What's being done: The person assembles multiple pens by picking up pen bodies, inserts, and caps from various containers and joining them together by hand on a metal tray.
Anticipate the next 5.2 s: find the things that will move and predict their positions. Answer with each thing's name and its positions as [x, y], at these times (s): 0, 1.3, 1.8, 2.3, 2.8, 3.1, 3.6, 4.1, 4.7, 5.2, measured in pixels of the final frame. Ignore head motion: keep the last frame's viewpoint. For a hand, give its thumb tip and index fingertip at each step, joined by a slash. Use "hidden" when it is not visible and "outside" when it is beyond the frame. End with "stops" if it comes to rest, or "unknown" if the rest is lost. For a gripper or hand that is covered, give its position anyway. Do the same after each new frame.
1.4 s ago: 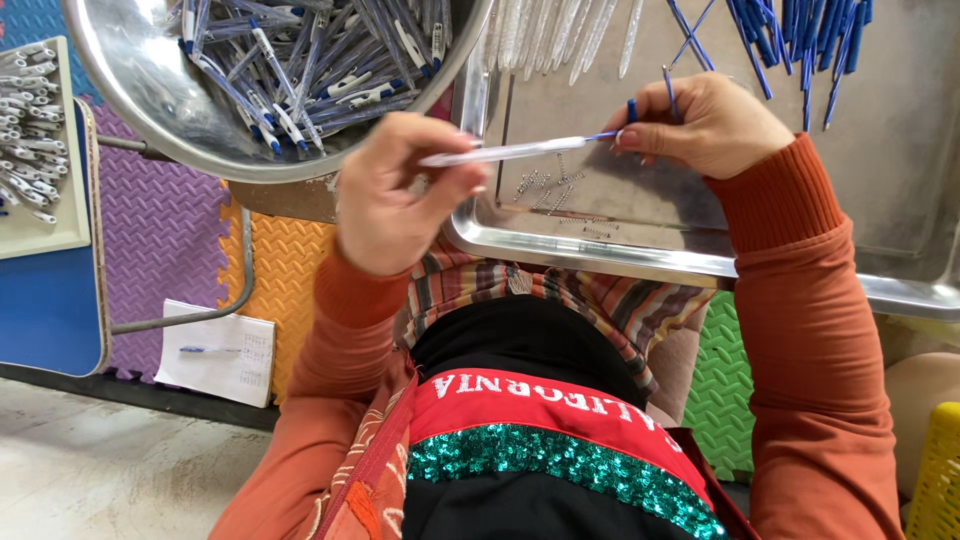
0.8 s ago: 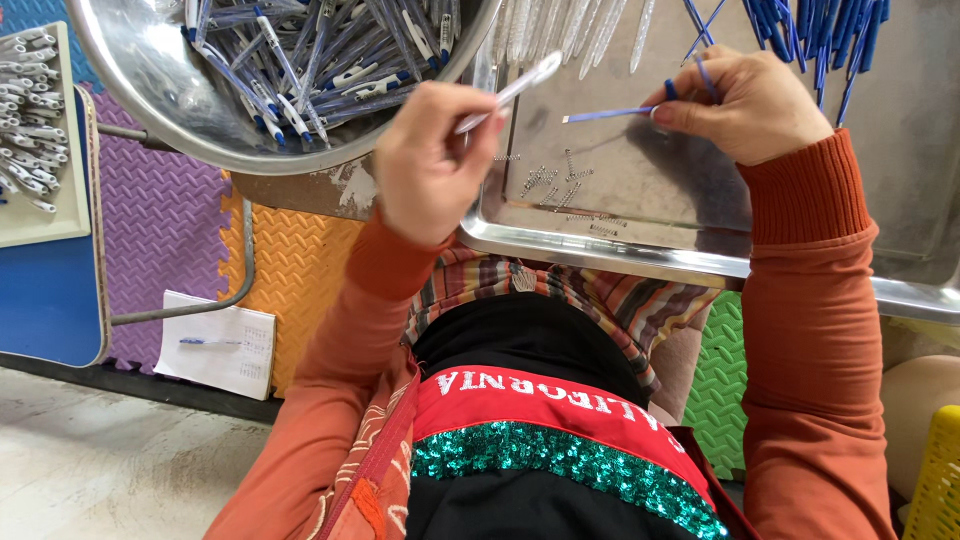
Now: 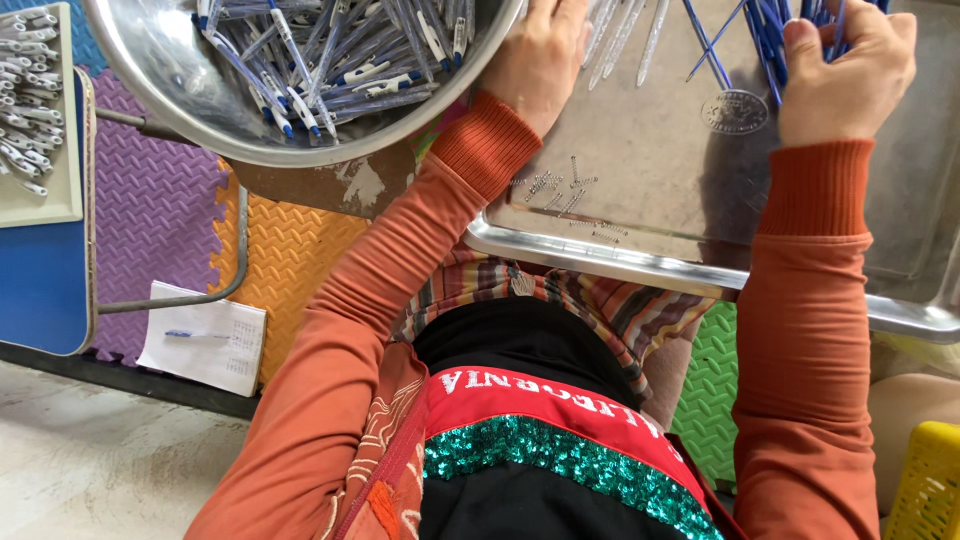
thin blue poking rod: [840, 24] hidden hidden [642, 84] [636, 96] [637, 99] [671, 83] [710, 64] [810, 48] [667, 111]
clear pen barrel with white clip: hidden hidden [607, 75] [607, 92] [612, 104] [614, 107] [608, 94] [627, 120] [624, 122] [580, 126]
blue pen plunger: hidden hidden hidden hidden [664, 29] [662, 35] [645, 16] [681, 44] [724, 78] [636, 121]
left hand: [581, 27]/outside outside/[343, 5] [554, 136]/[565, 63] [577, 142]/[595, 96] [575, 151]/[599, 110] [578, 153]/[601, 116] [577, 149]/[596, 105] [590, 167]/[608, 133] [577, 158]/[604, 134] [580, 126]/[547, 47]
right hand: [801, 23]/[815, 40] [610, 128]/[600, 101] [671, 73]/[658, 54] [649, 90]/[638, 77] [639, 96]/[638, 97] [642, 97]/[638, 100] [626, 100]/[622, 97] [679, 72]/[678, 79] [752, 35]/[740, 36] [622, 136]/[600, 136]

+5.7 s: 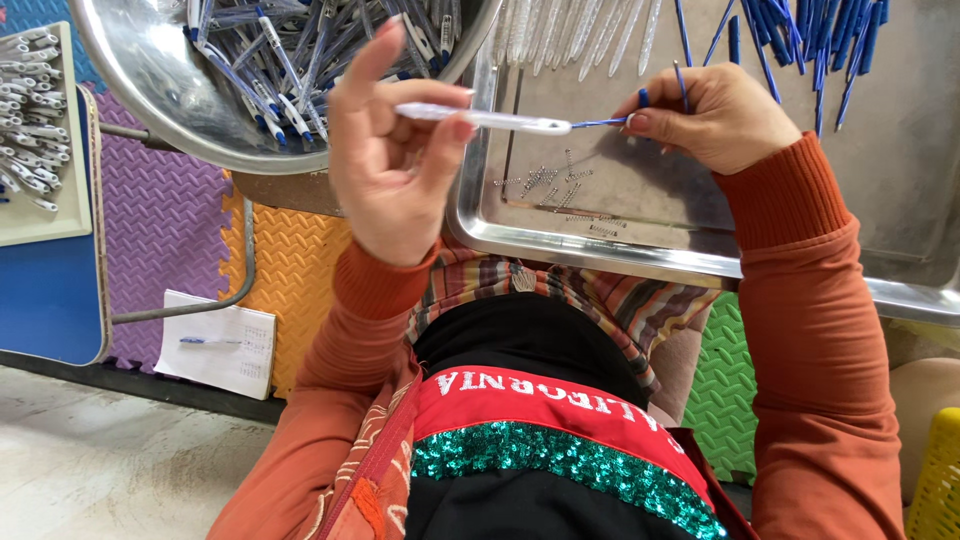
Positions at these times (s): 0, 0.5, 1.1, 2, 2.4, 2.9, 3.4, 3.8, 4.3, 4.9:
thin blue poking rod: [681, 87] [670, 102] [666, 108] [840, 13] [685, 71] [699, 66] [663, 71] [629, 77] [614, 86] [618, 91]
clear pen barrel with white clip: [483, 118] [557, 56] [664, 49] hidden hidden hidden hidden hidden hidden hidden
blue pen plunger: [643, 99] [643, 113] [638, 116] [820, 4] hidden hidden hidden hidden hidden hidden
thin blue ink refill: [597, 123] [595, 142] [596, 144] hidden hidden hidden hidden hidden hidden hidden
clear pen barrel with white clip: hidden hidden hidden hidden hidden hidden hidden [599, 58] [598, 70] [601, 85]
blue pen plunger: hidden hidden hidden hidden hidden hidden hidden outside [624, 5] [636, 28]
left hand: [471, 116]/[398, 44] [545, 85]/[543, 80] [565, 153]/[564, 154] [621, 80]/[639, 65] [596, 124]/[594, 118] unknown
right hand: [628, 124]/[620, 125] [634, 132]/[631, 132] [631, 135]/[632, 134] [806, 7]/[814, 36] [664, 66]/[675, 48] [679, 60]/[688, 45] [678, 40]/[674, 44] [637, 79]/[633, 78] [622, 88]/[614, 80] [620, 92]/[618, 88]

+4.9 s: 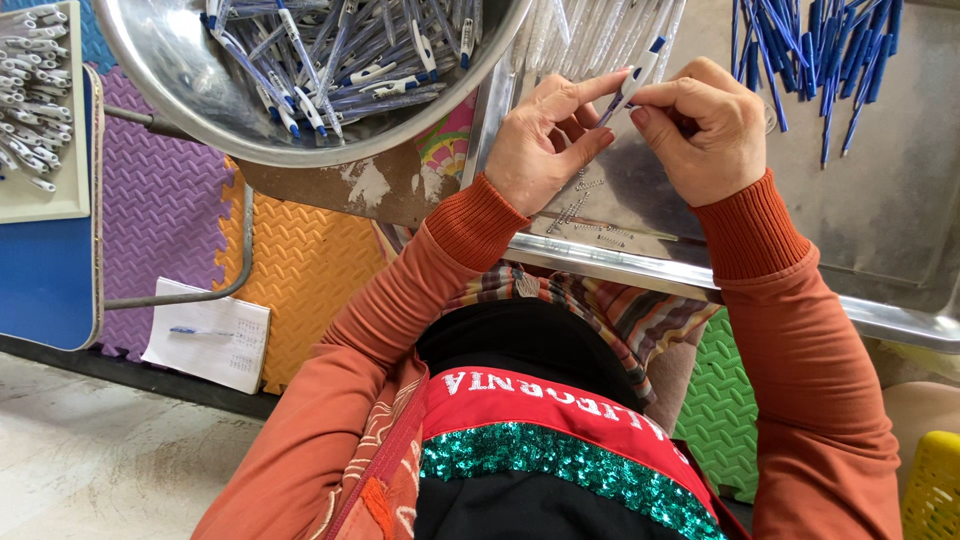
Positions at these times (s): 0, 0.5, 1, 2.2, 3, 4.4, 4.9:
thin blue poking rod: [634, 105] [672, 87] [715, 65] [642, 146] [670, 119] [880, 14] [829, 31]
clear pen barrel with white clip: [619, 98] [621, 92] [630, 110] [573, 159] [501, 163] hidden hidden
blue pen plunger: [657, 45] [653, 35] hidden [620, 172] [649, 138] hidden hidden
left hand: [611, 138]/[621, 75] [617, 138]/[621, 75] [608, 135]/[628, 92] [558, 170]/[589, 141] [490, 180]/[513, 146] [582, 65]/outside [587, 62]/[567, 6]
right hand: [636, 106]/[635, 102] [636, 103]/[634, 102] [674, 70]/[669, 77] [609, 180]/[596, 180] [626, 145]/[628, 162] [837, 15]/[846, 1] [785, 30]/[786, 23]

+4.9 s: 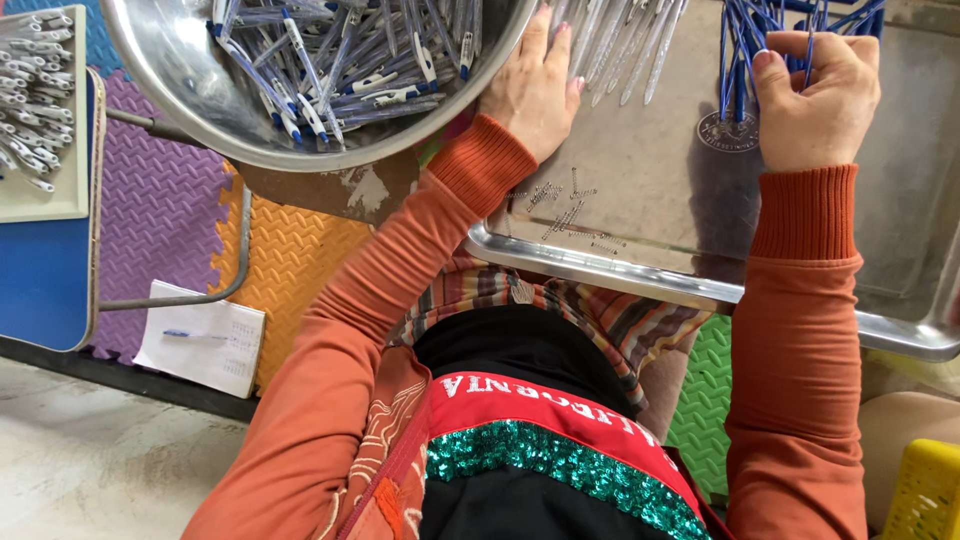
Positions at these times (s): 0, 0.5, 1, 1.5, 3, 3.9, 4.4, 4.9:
thin blue poking rod: [810, 54] [767, 73] [753, 79] [682, 85] [646, 116] hidden hidden hidden
clear pen barrel with white clip: hidden hidden hidden [603, 75] [618, 116] [617, 112] [615, 112] [633, 125]
blue pen plunger: hidden hidden hidden hidden [684, 60] [661, 53] [662, 47] [698, 78]
left hand: [582, 78]/[564, 24] [417, 25]/[419, 8] outside/[370, 6] [553, 129]/[580, 98] [581, 153]/[598, 124] [585, 166]/[597, 136] [586, 166]/[593, 138] [580, 162]/[603, 140]
right hand: [769, 52]/[770, 45] [734, 76]/[734, 72] [723, 76]/[721, 73] [673, 89]/[660, 65] [638, 118]/[637, 118] [636, 114]/[628, 117] [638, 116]/[629, 121] [727, 61]/[711, 71]

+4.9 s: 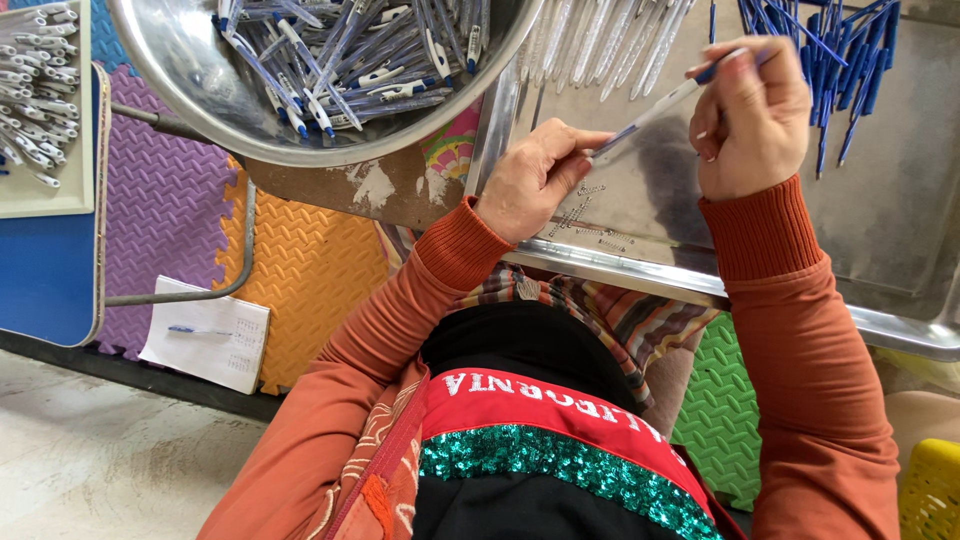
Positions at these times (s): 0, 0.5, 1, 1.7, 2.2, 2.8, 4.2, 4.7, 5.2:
thin blue poking rod: hidden [744, 84] [658, 142] [658, 164] [620, 209] [615, 215] hidden [754, 68] [742, 75]
clear pen barrel with white clip: [642, 120] [626, 123] [566, 160] [547, 136] hidden hidden hidden hidden hidden
blue pen plunger: [710, 72] [728, 93] [656, 154] [666, 166] [636, 205] [633, 209] [836, 60] hidden hidden
thin blue ink refill: hidden hidden hidden [630, 244] [589, 231] [595, 239] hidden hidden hidden
left hand: [587, 158]/[611, 135] [566, 156]/[587, 128] [559, 156]/[534, 97] [519, 144]/[508, 132] [551, 38]/[585, 30] [586, 235]/[575, 225] [547, 248]/[569, 201] unknown
right hand: [739, 55]/[723, 65] [680, 87]/[669, 93] [616, 171]/[586, 167] [614, 209]/[612, 203] [607, 243]/[616, 230] [607, 246]/[621, 228] [805, 59]/[798, 55] [731, 84]/[734, 66] [712, 77]/[721, 72]

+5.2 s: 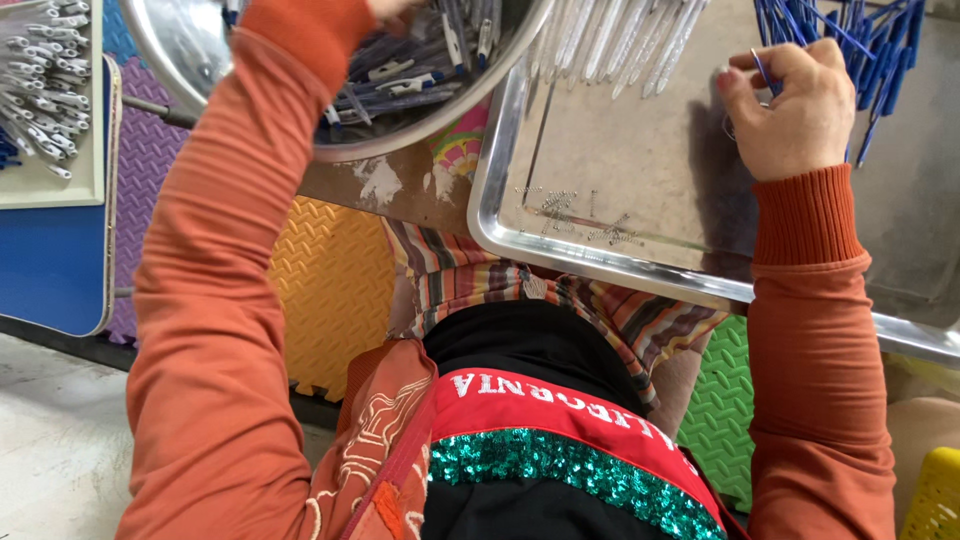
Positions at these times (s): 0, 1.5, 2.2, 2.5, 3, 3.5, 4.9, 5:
thin blue poking rod: [762, 69] [665, 110] [659, 102] hidden hidden hidden [867, 97] [858, 98]
clear pen barrel with white clip: hidden [641, 103] [643, 97] [641, 94] [641, 94] [642, 98] [635, 127] [633, 124]
blue pen plunger: hidden [708, 55] [687, 35] [682, 32] [682, 33] [693, 40] [877, 44] [861, 46]
left hand: outside/[404, 5] [595, 127]/[618, 127] [609, 141]/[625, 137] [607, 140]/[622, 139] [608, 141]/[623, 142] [603, 145]/[616, 144] [585, 132]/[594, 164] [583, 130]/[593, 161]
right hand: [731, 70]/[740, 66] [669, 110]/[668, 109] [665, 103]/[659, 101] [663, 99]/[659, 97] [665, 98]/[658, 99] [710, 79]/[692, 70] [940, 17]/outside [922, 18]/outside

